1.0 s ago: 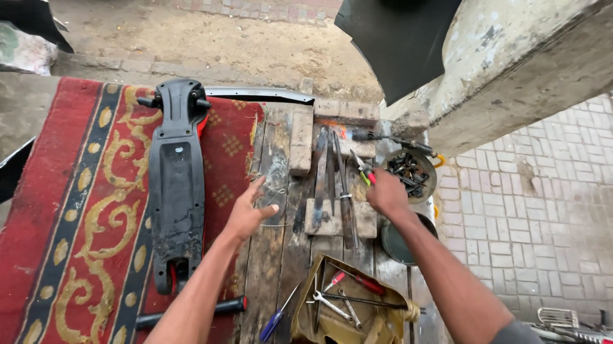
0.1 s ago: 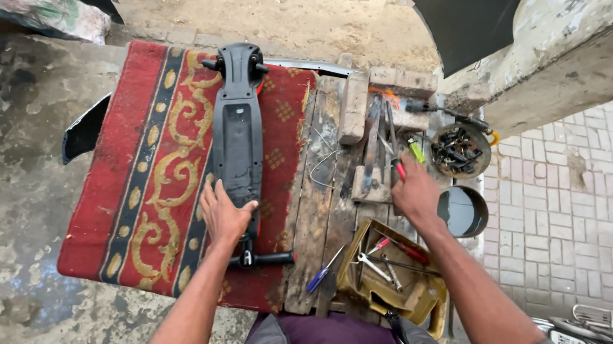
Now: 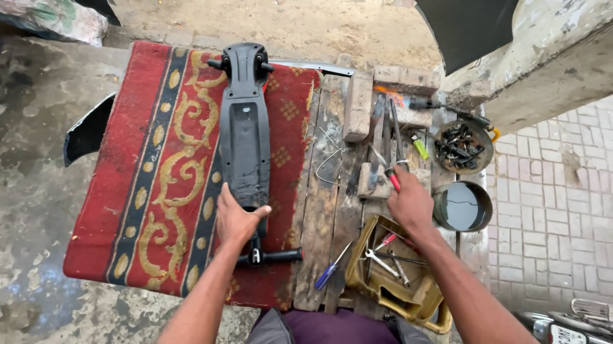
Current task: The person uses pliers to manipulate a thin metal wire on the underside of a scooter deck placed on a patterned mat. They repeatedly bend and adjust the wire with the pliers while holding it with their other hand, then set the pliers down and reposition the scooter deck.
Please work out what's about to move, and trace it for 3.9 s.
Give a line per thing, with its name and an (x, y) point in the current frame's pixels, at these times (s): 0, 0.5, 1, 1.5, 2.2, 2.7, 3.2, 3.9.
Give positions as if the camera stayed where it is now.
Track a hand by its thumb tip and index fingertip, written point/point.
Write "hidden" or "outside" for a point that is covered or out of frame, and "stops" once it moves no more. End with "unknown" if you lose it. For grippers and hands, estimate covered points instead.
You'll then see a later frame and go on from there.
black and gray kick scooter: (245, 143) (237, 151) (234, 153) (237, 151) (234, 145) (244, 137) (248, 137) (266, 132)
red-handled needle-nose pliers: (389, 173) (348, 217) (342, 231) (338, 238) (338, 226) (337, 214) (338, 213) (344, 214)
left hand: (268, 210)/(223, 184) (272, 224)/(224, 186) (271, 235)/(224, 189) (278, 227)/(227, 185) (281, 215)/(228, 176) (262, 196)/(252, 187) (278, 197)/(248, 184) (289, 185)/(267, 189)
right hand: (396, 192)/(394, 169) (357, 236)/(351, 212) (351, 251)/(345, 227) (351, 258)/(343, 230) (332, 240)/(340, 224) (327, 230)/(340, 212) (331, 228)/(342, 210) (344, 225)/(348, 210)

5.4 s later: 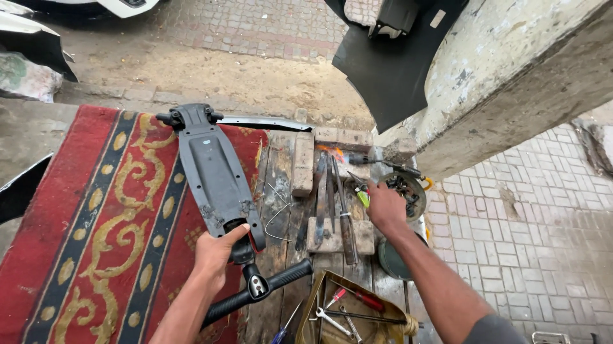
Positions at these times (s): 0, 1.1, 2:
red-handled needle-nose pliers: (365, 183) (357, 161) (355, 163)
left hand: (248, 225)/(218, 235) (252, 223)/(239, 221) (253, 224)/(240, 225)
right hand: (377, 203)/(370, 189) (366, 173)/(359, 165) (362, 173)/(357, 166)

